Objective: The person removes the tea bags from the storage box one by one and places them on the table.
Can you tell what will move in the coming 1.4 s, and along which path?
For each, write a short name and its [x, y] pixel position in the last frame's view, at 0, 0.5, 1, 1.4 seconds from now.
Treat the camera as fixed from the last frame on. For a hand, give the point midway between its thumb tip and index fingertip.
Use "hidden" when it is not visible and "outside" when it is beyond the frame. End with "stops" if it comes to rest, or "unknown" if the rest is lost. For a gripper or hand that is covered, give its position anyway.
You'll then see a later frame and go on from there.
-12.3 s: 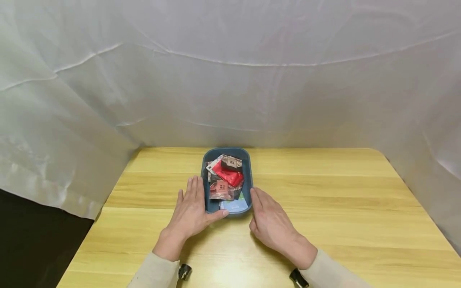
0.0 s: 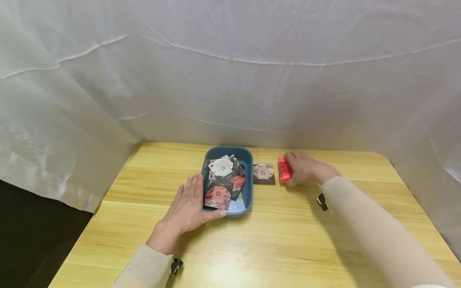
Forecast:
right hand: [287, 170] [284, 172] [284, 170] [266, 157]

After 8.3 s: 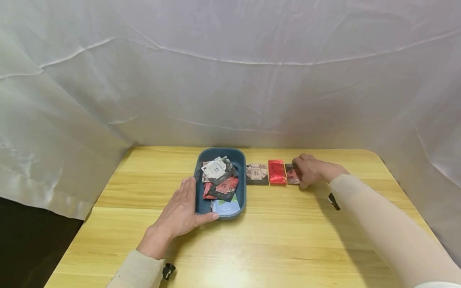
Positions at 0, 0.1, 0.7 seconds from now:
right hand: [299, 174] [299, 174] [288, 161]

